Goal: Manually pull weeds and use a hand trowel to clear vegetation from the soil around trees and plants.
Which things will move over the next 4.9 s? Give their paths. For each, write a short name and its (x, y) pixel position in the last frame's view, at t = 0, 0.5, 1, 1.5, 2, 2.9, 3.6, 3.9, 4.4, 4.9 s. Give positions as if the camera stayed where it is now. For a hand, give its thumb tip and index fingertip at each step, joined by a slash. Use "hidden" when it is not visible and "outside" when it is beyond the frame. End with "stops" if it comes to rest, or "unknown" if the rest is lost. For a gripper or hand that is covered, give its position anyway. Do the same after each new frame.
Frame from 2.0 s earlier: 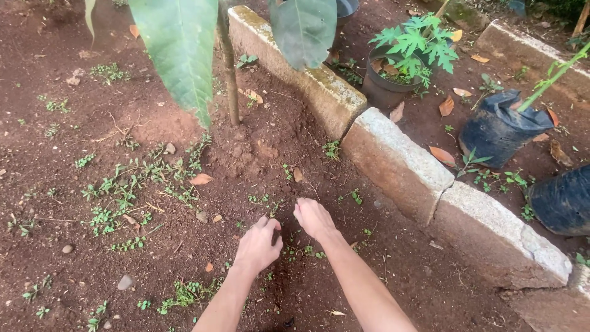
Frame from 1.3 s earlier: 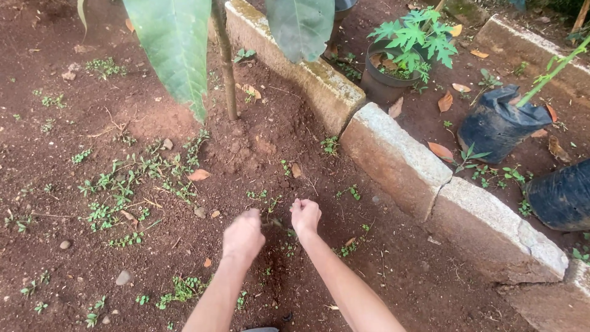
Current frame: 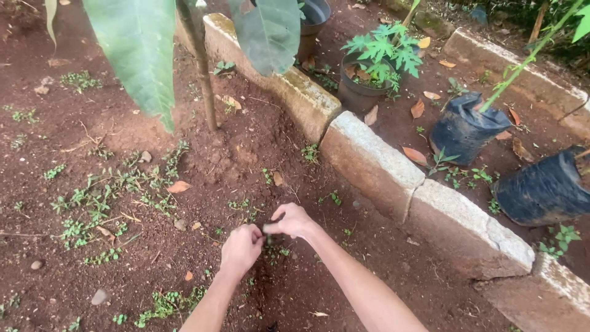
left hand: (256, 242)/(258, 241) (252, 237)/(252, 226) (250, 239)/(248, 226) (249, 240)/(250, 226) (259, 250)/(261, 248) (300, 277)/(296, 261) (304, 276)/(301, 266) (302, 270)/(301, 262) (304, 261)/(303, 255) (323, 270)/(319, 242)
right hand: (268, 230)/(273, 220) (265, 178)/(281, 182) (270, 175)/(269, 180) (276, 177)/(271, 182) (271, 227)/(268, 234) (334, 256)/(333, 253) (336, 264)/(324, 251) (334, 262)/(334, 262) (334, 248)/(336, 248) (328, 244)/(327, 243)

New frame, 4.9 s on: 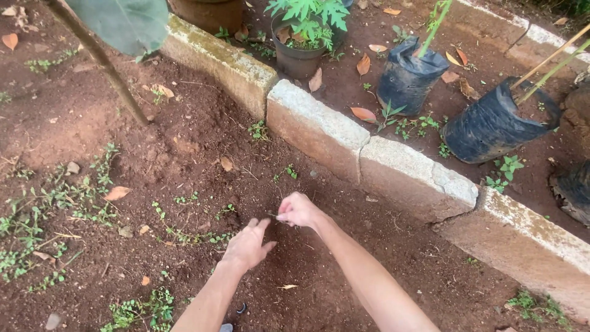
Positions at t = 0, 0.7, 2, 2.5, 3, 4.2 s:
left hand: (273, 244)/(267, 218) (238, 232)/(233, 222) (251, 229)/(249, 224) (252, 231)/(250, 221) (255, 230)/(254, 220) (256, 214)/(252, 204)
right hand: (279, 218)/(279, 216) (284, 230)/(307, 228) (299, 215)/(315, 217) (298, 201)/(297, 207) (316, 180)/(312, 184) (274, 212)/(266, 209)

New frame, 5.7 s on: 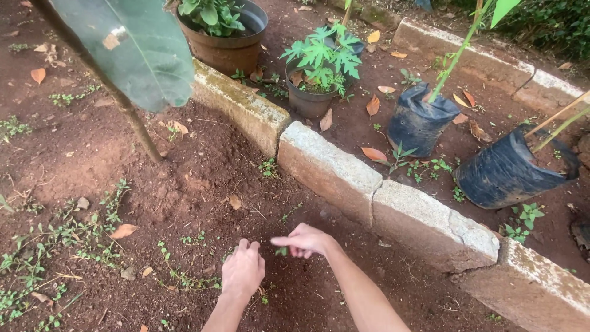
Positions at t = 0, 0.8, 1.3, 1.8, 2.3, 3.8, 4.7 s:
small leafy weed tuft: (268, 168) (268, 168) (268, 168) (268, 168) (269, 161) (264, 267) hidden
small green weed sprig: (282, 250) (284, 264) (284, 264) (284, 264) (284, 264) (284, 264) hidden
left hand: (256, 260)/(254, 249) (255, 261)/(252, 251) (250, 262)/(247, 252) (248, 250)/(242, 236) (246, 216)/(241, 204) (228, 232)/(223, 221) (215, 319)/(206, 318)
right hand: (279, 248)/(287, 256) (282, 223)/(291, 225) (281, 222)/(284, 226) (258, 216)/(268, 232) (271, 174)/(277, 161) (264, 204)/(271, 226) (215, 263)/(228, 271)

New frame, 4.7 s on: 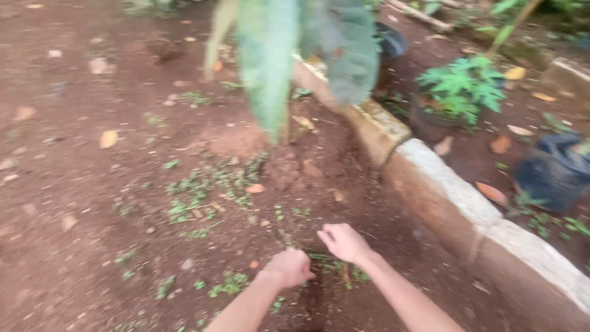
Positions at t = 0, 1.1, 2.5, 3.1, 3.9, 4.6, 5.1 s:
hand trowel with wooden handle: hidden hidden (365, 299) (343, 252) (295, 248) (315, 297) (277, 292)
bunch of loose green weeds: (230, 284) (230, 284) (230, 284) (230, 284) (230, 284) (230, 284) (231, 309)
left hand: (312, 278)/(305, 276) outside (327, 229)/(325, 239) (288, 213)/(287, 225) (276, 211)/(277, 225) (294, 229)/(290, 244) (264, 227)/(262, 236)
right hand: (320, 236)/(328, 247) (315, 264)/(320, 266) (349, 315)/(346, 314) (328, 260)/(333, 267) (290, 267)/(294, 267) (294, 308)/(302, 310) (270, 315)/(273, 310)

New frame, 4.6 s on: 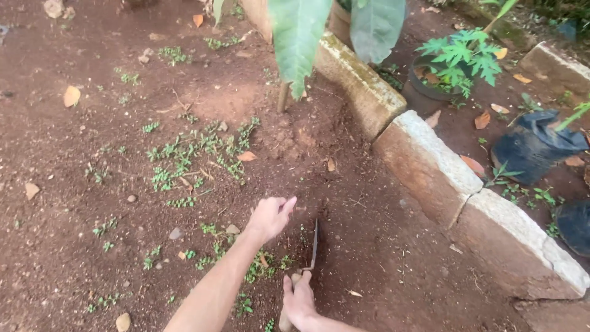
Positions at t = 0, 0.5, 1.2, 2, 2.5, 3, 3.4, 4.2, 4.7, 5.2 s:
hand trowel with wooden handle: (309, 266) (275, 261) (223, 298) (238, 244) (286, 214) stops
bunch of loose green weeds: (258, 266) (239, 278) (144, 281) (145, 292) stops
left hand: (293, 200)/(288, 215) (264, 198)/(260, 207) (261, 207)/(253, 222) (265, 187)/(263, 197) (262, 270)/(242, 267) (249, 282)/(249, 280) (244, 278)/(245, 278) (253, 277)/(256, 268) (248, 274)/(248, 267) (211, 249)/(214, 244)
right hand: (289, 277)/(296, 278) (270, 283)/(272, 279) outside/(215, 327) (239, 267)/(243, 256) (273, 232)/(276, 232) (273, 288)/(277, 260) (268, 278)/(275, 273) (269, 279)/(276, 281) (267, 257)/(268, 260) (245, 237)/(244, 237)

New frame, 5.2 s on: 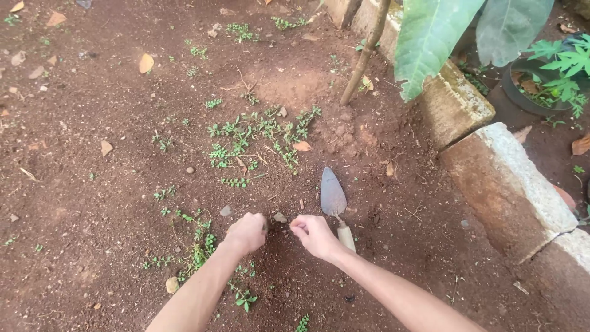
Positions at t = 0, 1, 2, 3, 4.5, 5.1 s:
bunch of loose green weeds: (198, 254) (198, 254) (199, 263) (183, 260) stops
left hand: (258, 234)/(261, 229) (232, 223)/(233, 214) (162, 242)/(161, 218) (240, 297)/(235, 294) (238, 249)/(225, 239) (229, 243)/(223, 245)
right hand: (294, 230)/(293, 230) (273, 238)/(273, 237) (260, 254)/(267, 254) (267, 252)/(272, 251) (239, 229)/(239, 228) (241, 239)/(240, 231)

